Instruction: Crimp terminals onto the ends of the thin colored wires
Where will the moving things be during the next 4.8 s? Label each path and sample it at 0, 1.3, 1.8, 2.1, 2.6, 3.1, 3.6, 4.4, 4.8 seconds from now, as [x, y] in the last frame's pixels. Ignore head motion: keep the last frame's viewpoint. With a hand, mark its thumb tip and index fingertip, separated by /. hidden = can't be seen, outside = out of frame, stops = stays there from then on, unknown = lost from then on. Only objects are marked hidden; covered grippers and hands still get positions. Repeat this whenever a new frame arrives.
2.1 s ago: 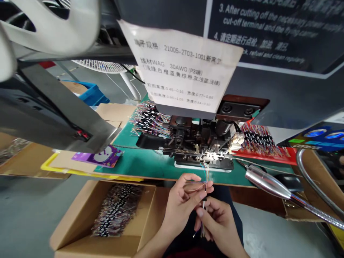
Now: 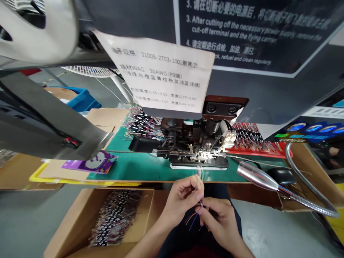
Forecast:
multicolored wire harness with black sleeve: [200, 203] [200, 201] [198, 200] [196, 205] [197, 204] [198, 202] [196, 194] [196, 179] [194, 177]
left hand: [205, 191]/[198, 201] [208, 194]/[203, 196] [203, 190]/[195, 196] [207, 197]/[199, 202] [203, 198]/[197, 206] [205, 197]/[197, 207] [202, 186]/[195, 192] [198, 172]/[195, 177] [196, 169]/[195, 174]
right hand: [195, 208]/[195, 219] [207, 183]/[206, 189] [209, 184]/[206, 168] [201, 193]/[196, 194] [212, 178]/[206, 174] [204, 183]/[200, 195] [203, 179]/[198, 171] [200, 167]/[194, 165] [202, 160]/[194, 168]

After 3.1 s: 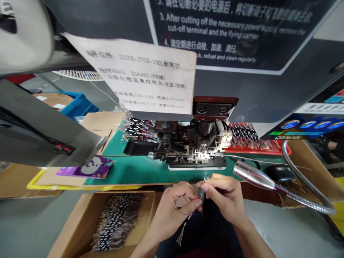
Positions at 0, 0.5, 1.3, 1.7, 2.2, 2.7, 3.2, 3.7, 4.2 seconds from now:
multicolored wire harness with black sleeve: [195, 204] [194, 196] [194, 182] [192, 179] [191, 178] [191, 183] [192, 182] [193, 191] [192, 192]
left hand: [203, 199]/[195, 208] [200, 187]/[193, 194] [195, 173]/[192, 179] [193, 170]/[192, 175] [193, 168]/[192, 173] [193, 172]/[193, 176] [193, 173]/[193, 177] [192, 181]/[190, 186] [193, 185]/[193, 188]
right hand: [201, 184]/[198, 197] [200, 180]/[195, 173] [197, 168]/[191, 167] [199, 161]/[192, 169] [199, 160]/[191, 169] [195, 164]/[190, 169] [198, 164]/[194, 176] [196, 176]/[195, 186] [194, 175]/[189, 180]

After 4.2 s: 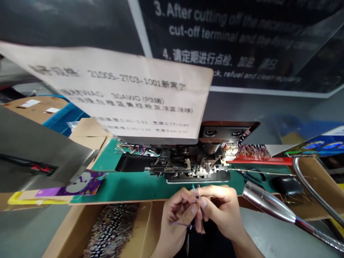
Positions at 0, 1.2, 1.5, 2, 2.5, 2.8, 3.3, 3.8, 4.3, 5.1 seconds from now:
multicolored wire harness with black sleeve: [193, 215] [191, 198] [191, 198] [191, 198] [192, 203] [192, 200] [191, 198] [191, 202] [191, 197] [192, 201]
left hand: [195, 205]/[194, 207] [192, 187]/[192, 193] [191, 186]/[191, 190] [191, 187]/[191, 190] [192, 191]/[191, 199] [193, 186]/[193, 193] [192, 186]/[192, 190] [193, 188]/[191, 196] [191, 185]/[191, 189] [194, 190]/[192, 199]
right hand: [196, 195]/[190, 200] [198, 176]/[191, 184] [199, 175]/[191, 187] [197, 175]/[192, 191] [199, 181]/[191, 200] [200, 176]/[191, 186] [199, 174]/[195, 195] [200, 178]/[191, 189] [200, 173]/[191, 184] [199, 179]/[191, 192]

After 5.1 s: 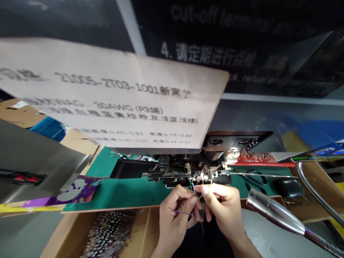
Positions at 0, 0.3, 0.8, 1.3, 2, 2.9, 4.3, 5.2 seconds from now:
left hand: [194, 195]/[192, 206] [193, 191]/[193, 199] [192, 192]/[193, 198] [195, 197]/[192, 206] [197, 199]/[195, 208] [194, 191]/[193, 200] [195, 196]/[194, 204] [193, 192]/[194, 198]
right hand: [200, 185]/[191, 199] [201, 179]/[191, 189] [202, 179]/[191, 189] [201, 186]/[191, 201] [200, 193]/[192, 198] [202, 178]/[192, 193] [196, 190]/[188, 196] [202, 179]/[192, 191]

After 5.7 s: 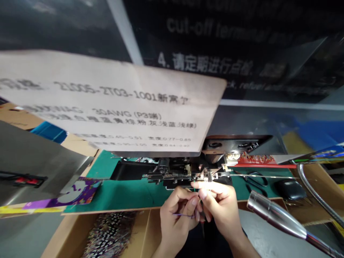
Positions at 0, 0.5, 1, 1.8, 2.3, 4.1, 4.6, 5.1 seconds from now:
left hand: [195, 195]/[196, 203] [191, 192]/[193, 200] [194, 192]/[194, 200] [197, 193]/[194, 200] [197, 203]/[192, 210] unknown
right hand: [199, 186]/[189, 193] [200, 180]/[189, 194] [199, 181]/[190, 192] [203, 180]/[194, 193] [201, 197]/[192, 200] unknown

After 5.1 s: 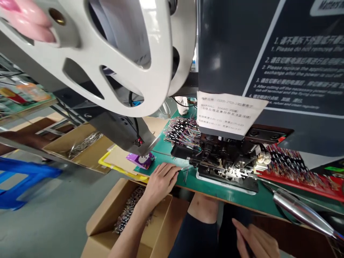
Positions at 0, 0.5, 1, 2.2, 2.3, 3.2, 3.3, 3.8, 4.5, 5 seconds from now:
multicolored wire harness with black sleeve: [182, 169] [181, 192] [212, 225] [224, 212] [225, 211] [222, 209] [222, 208] [226, 204] [222, 199] [221, 193]
left hand: [175, 172]/[181, 171] [181, 196]/[181, 191] [220, 215]/[219, 208] [228, 215]/[224, 217] [227, 212]/[223, 214] [225, 207]/[221, 210] [227, 210]/[222, 212] [228, 206]/[224, 210] [225, 189]/[223, 196] [222, 186]/[222, 191]

